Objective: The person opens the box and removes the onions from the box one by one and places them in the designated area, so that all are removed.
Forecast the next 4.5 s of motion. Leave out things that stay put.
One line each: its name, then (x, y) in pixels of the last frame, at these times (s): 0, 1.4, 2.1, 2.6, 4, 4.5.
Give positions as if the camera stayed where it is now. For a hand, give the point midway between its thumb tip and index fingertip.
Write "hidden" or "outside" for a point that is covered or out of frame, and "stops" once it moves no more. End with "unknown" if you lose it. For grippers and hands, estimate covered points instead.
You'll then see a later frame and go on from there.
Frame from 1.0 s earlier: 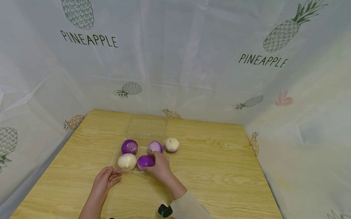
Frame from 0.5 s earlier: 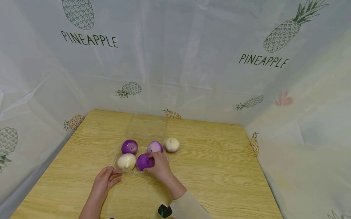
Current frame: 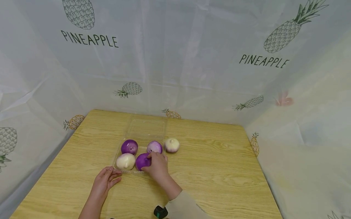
right hand: (144, 166) (142, 164) (144, 162) (141, 163) (154, 156) (144, 162)

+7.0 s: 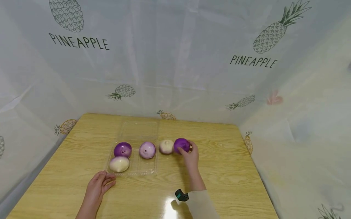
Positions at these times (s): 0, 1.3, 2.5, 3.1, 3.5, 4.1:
right hand: (183, 146) (185, 147) (181, 142) (157, 148) (142, 156) (126, 165)

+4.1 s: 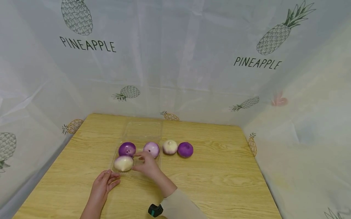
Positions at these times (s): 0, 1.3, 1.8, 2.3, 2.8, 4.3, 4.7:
cream white onion: (124, 164) (123, 165) (125, 165) (132, 159) (141, 153) (176, 149) (185, 149)
right hand: (131, 164) (118, 166) (120, 165) (127, 157) (137, 151) (177, 147) (187, 146)

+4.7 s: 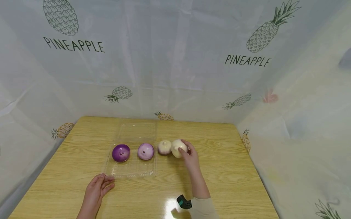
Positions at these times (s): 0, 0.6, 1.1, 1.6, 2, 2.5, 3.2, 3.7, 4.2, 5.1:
cream white onion: (179, 148) (190, 148) (197, 151) stops
right hand: (181, 146) (192, 146) (199, 149) (200, 150) (200, 150) (201, 151) (200, 151) (200, 151) (200, 152) (196, 153)

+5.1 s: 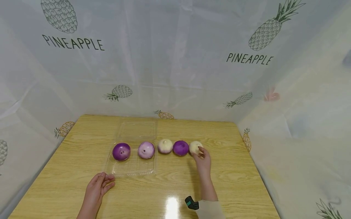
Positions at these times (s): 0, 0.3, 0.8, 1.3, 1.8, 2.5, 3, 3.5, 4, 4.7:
right hand: (196, 152) (184, 152) (165, 154) (151, 155) (146, 152) (145, 149) (144, 148) (144, 149) (145, 153) (146, 148)

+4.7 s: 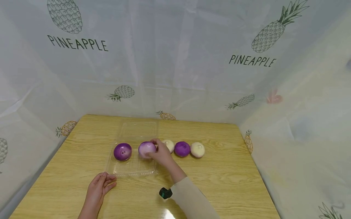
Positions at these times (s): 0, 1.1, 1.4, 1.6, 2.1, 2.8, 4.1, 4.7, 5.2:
purple onion with pale lilac base: (147, 150) (163, 147) (167, 150) (170, 151) (180, 150) (193, 149) (213, 155) stops
right hand: (148, 149) (163, 147) (168, 152) (169, 153) (180, 153) (192, 151) (216, 153) (214, 156) (214, 156)

